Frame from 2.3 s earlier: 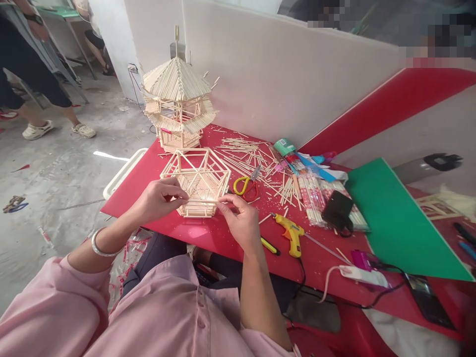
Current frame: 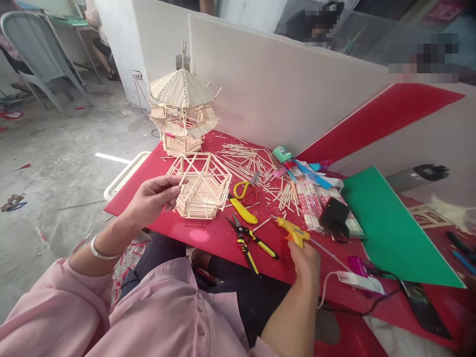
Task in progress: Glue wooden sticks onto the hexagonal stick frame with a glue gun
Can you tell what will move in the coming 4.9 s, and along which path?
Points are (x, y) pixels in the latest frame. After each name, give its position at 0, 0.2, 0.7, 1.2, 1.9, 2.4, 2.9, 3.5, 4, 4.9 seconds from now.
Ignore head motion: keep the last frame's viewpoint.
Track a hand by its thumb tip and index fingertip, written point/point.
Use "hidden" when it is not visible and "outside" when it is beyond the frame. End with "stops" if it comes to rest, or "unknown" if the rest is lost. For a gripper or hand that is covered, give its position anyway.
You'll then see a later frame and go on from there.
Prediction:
yellow hot glue gun: (295, 233) (308, 231) (219, 207) (217, 203) (216, 202) (216, 202) (217, 204) (222, 206) (223, 209) (251, 224)
thin wooden stick: (181, 181) (171, 173) (165, 185) (173, 190) (172, 187) (160, 178) (158, 181) (175, 191) (185, 195) (209, 204)
left hand: (182, 188)/(182, 186) (176, 189)/(172, 188) (175, 192)/(173, 197) (177, 190)/(176, 196) (178, 190)/(177, 195) (169, 185)/(170, 190) (164, 181)/(169, 182) (177, 190)/(179, 197) (184, 192)/(189, 198) (193, 201)/(208, 202)
right hand: (288, 239)/(290, 241) (288, 239)/(295, 236) (219, 216)/(227, 213) (218, 213)/(223, 216) (217, 211)/(224, 213) (217, 212)/(223, 216) (217, 214)/(223, 215) (219, 216)/(226, 216) (220, 218)/(227, 215) (245, 233)/(247, 231)

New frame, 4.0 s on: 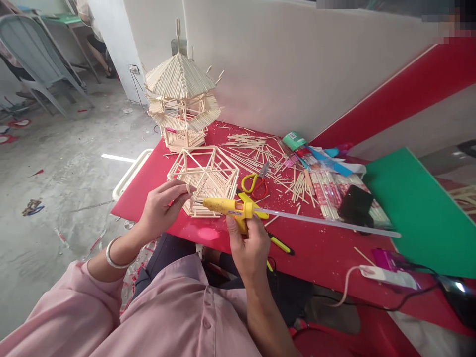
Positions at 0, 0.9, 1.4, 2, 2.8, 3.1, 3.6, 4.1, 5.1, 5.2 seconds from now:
yellow hot glue gun: (232, 208) (261, 223) (266, 221) (266, 220) (264, 220) (263, 220) (260, 219) (255, 220) (259, 222) (259, 222)
thin wooden stick: (189, 195) (216, 203) (220, 202) (220, 202) (219, 202) stops
left hand: (188, 193)/(194, 199) (198, 201)/(214, 201) (199, 202)/(213, 204) (197, 200)/(214, 204) (197, 201)/(212, 206) (196, 202)/(213, 206) (195, 199)/(213, 202) (193, 200)/(211, 204) stops
right hand: (229, 218)/(236, 213) (257, 232)/(259, 229) (261, 230)/(265, 227) (262, 230)/(265, 228) (260, 229)/(265, 230) (258, 230)/(264, 230) (253, 224)/(265, 229) (260, 227)/(266, 217) (256, 224)/(267, 220) (254, 225)/(267, 219)

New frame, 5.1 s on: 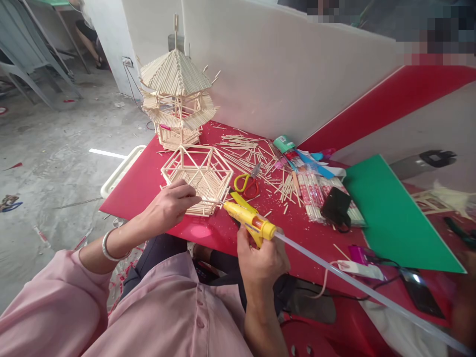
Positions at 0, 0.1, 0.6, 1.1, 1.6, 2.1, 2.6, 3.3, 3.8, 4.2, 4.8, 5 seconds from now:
yellow hot glue gun: (250, 219) (250, 219) (248, 220) (249, 219) (249, 219) (253, 220) (250, 214) (245, 210) (242, 213) (250, 212) (237, 201) (230, 198)
thin wooden stick: (208, 200) (208, 200) (207, 201) (208, 201) (203, 199) (201, 199) (198, 198) (198, 199) (196, 198) (199, 201) stops
left hand: (185, 199)/(203, 204) (185, 198)/(203, 204) (187, 199)/(202, 204) (189, 198)/(203, 202) (185, 199)/(185, 191) (183, 200)/(178, 190) (186, 197)/(183, 193) (186, 197)/(183, 194) (185, 197)/(181, 193) (191, 202)/(199, 203) (188, 189)/(196, 195) (187, 189)/(197, 197)
right hand: (246, 222)/(257, 217) (245, 222)/(257, 217) (242, 223)/(256, 217) (243, 221)/(256, 216) (244, 220)/(257, 215) (239, 221)/(258, 220) (237, 216)/(254, 218) (240, 214)/(254, 216) (239, 216)/(250, 211) (241, 214)/(256, 213) (227, 206)/(241, 202) (223, 204)/(236, 200)

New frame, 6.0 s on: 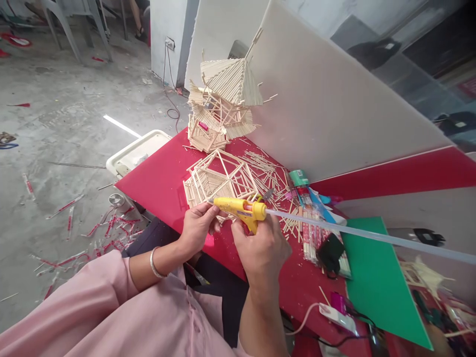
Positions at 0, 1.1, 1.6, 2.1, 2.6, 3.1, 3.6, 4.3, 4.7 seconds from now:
yellow hot glue gun: (242, 209) (261, 217) (268, 229) (273, 250) (273, 262) stops
right hand: (244, 217)/(250, 216) (261, 225)/(268, 224) (261, 229)/(270, 233) (271, 264)/(269, 258) (256, 235)/(255, 227) (236, 213)/(231, 210) (233, 214)/(230, 209) (233, 219)/(231, 206) (233, 219)/(231, 208)

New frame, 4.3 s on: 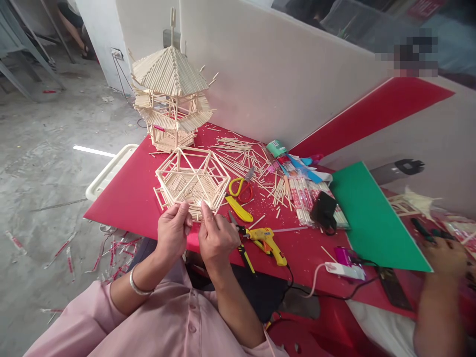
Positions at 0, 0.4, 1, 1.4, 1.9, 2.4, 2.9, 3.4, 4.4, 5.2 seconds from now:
left hand: (190, 200)/(189, 211) (189, 200)/(191, 207) (181, 200)/(190, 206) (181, 200)/(191, 205) (176, 202)/(176, 192) (175, 201)/(180, 199) (177, 201)/(179, 201) (176, 201)/(178, 203) (177, 203)/(181, 203) (184, 202)/(180, 205)
right hand: (208, 214)/(202, 202) (208, 214)/(203, 204) (209, 215)/(202, 203) (210, 214)/(203, 203) (208, 212)/(204, 203) (209, 213)/(203, 203) (210, 214)/(205, 200) (214, 214)/(205, 202) (212, 213)/(206, 202) (211, 207)/(219, 204)

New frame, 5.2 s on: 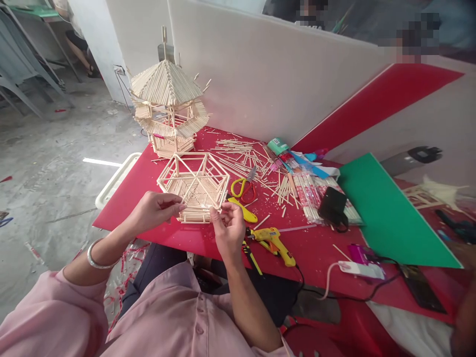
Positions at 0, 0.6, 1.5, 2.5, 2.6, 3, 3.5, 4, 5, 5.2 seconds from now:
thin wooden stick: hidden hidden hidden hidden hidden hidden hidden hidden (234, 213) (197, 222)
left hand: (185, 206)/(182, 209) (186, 207)/(181, 208) (184, 206)/(181, 208) (173, 207)/(174, 196) (167, 204)/(166, 203) (159, 191)/(163, 180) (165, 222)/(166, 208) (162, 227)/(163, 217) (180, 236)/(182, 237) (171, 228)/(171, 226)
right hand: (213, 209)/(220, 206) (212, 207)/(220, 209) (213, 206)/(220, 209) (224, 218)/(227, 213) (220, 221)/(220, 216) (192, 222)/(190, 213) (205, 226)/(202, 212) (233, 219)/(226, 209) (254, 219)/(249, 217) (222, 221)/(217, 219)

